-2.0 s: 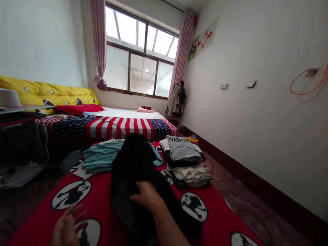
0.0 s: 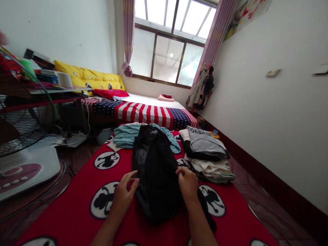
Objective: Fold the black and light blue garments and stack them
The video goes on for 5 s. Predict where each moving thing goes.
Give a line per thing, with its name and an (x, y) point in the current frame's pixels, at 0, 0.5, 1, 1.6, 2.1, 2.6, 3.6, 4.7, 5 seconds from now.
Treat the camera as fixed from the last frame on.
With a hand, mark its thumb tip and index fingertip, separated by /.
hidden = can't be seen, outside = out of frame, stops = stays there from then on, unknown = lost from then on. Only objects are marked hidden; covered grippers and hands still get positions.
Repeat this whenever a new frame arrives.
black long-sleeved garment: (159, 176) (158, 174) (151, 191) (145, 194) (153, 200) (153, 177) (159, 172) (154, 171) (155, 171)
left hand: (137, 178)/(137, 172) (119, 171)/(121, 168) (106, 168)/(113, 164) (131, 178)/(132, 172) (116, 192)/(123, 180) (109, 118)/(112, 117) (143, 219)/(142, 196) (128, 203)/(127, 188) (127, 202)/(133, 188)
right hand: (180, 174)/(175, 174) (171, 173)/(172, 166) (118, 230)/(107, 232) (133, 194)/(141, 172) (198, 172)/(194, 165) (206, 137)/(207, 133) (164, 205)/(168, 188) (183, 194)/(182, 179) (182, 196)/(178, 184)

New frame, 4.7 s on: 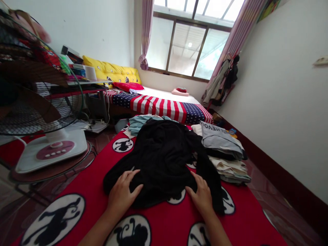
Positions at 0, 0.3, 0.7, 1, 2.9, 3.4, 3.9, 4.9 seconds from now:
black long-sleeved garment: (164, 161) (164, 161) (164, 170) (163, 185) (159, 168) (159, 167) (159, 165) (156, 164)
left hand: (139, 184)/(139, 171) (139, 183)/(144, 172) (118, 176)/(125, 171) (134, 187)/(136, 187) unknown
right hand: (191, 186)/(191, 172) (189, 187)/(186, 176) (219, 207)/(208, 201) (204, 218)/(195, 202) (167, 165)/(165, 159) (167, 165)/(165, 159) (167, 165)/(164, 159) (176, 141)/(182, 132)

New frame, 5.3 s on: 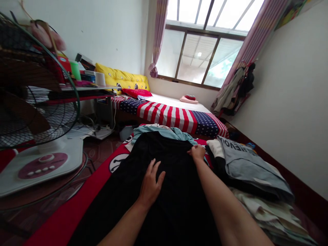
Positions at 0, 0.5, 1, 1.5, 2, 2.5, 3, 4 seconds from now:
black long-sleeved garment: (161, 188) (162, 190) (164, 200) (166, 207) (165, 210) (168, 199) (165, 215) (173, 236)
left hand: (162, 173)/(161, 163) (144, 168)/(146, 159) (154, 172)/(160, 164) (164, 182)/(162, 169) (149, 183)/(137, 172) (149, 162)/(149, 152) (147, 180)/(145, 166) outside
right hand: (193, 149)/(191, 147) (161, 190)/(158, 171) (166, 205)/(163, 185) (161, 215)/(162, 193) (166, 215)/(164, 197) (167, 215)/(164, 198) (167, 215)/(164, 197) outside

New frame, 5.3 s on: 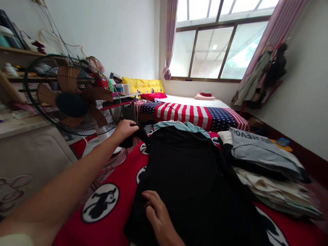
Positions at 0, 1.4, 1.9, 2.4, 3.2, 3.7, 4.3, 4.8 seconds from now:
black long-sleeved garment: (187, 184) (190, 189) (191, 190) (196, 193) (193, 172) (193, 171) (199, 190) (196, 198)
left hand: (139, 128)/(140, 129) (136, 220)/(151, 198) (147, 205)/(156, 190) outside/(188, 240) (186, 196)/(187, 178) (186, 194)/(187, 177) (184, 210)/(186, 190) (146, 236)/(152, 222)
right hand: (147, 206)/(142, 195) (214, 169)/(210, 165) (226, 128)/(223, 127) (225, 150)/(230, 149) (178, 136)/(184, 133) (173, 144)/(177, 135) (173, 165)/(175, 156) (178, 209)/(176, 190)

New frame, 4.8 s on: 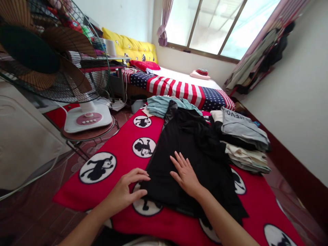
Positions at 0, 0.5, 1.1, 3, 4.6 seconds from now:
black long-sleeved garment: (189, 163) (189, 162) (191, 161) (191, 155) (182, 143)
left hand: (146, 190)/(151, 181) (148, 191)/(154, 192) (175, 150)/(177, 141) (175, 144)/(176, 138) (171, 144)/(172, 135)
right hand: (172, 171)/(170, 157) (174, 185)/(172, 173) (176, 189)/(173, 178) (258, 115)/(253, 105) unknown

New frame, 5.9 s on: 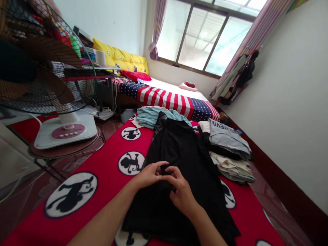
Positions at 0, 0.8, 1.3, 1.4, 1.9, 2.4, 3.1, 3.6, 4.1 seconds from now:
black long-sleeved garment: (179, 176) (179, 177) (178, 177) (178, 176) (177, 175) (177, 175) (180, 176) (178, 171) (177, 158)
left hand: (164, 177)/(169, 164) (156, 183)/(159, 174) (155, 188)/(160, 177) (155, 188)/(160, 178) (154, 192)/(161, 183) (156, 182)/(158, 179) (165, 178)/(170, 167) (165, 174)/(162, 174) (169, 126)/(169, 121)
right hand: (172, 190)/(162, 181) (179, 169)/(178, 169) (181, 156)/(183, 157) (182, 152)/(184, 152) (183, 147)/(182, 146) (180, 182)/(171, 177) (180, 196)/(171, 198) (172, 158)/(169, 148) (164, 160)/(164, 150)

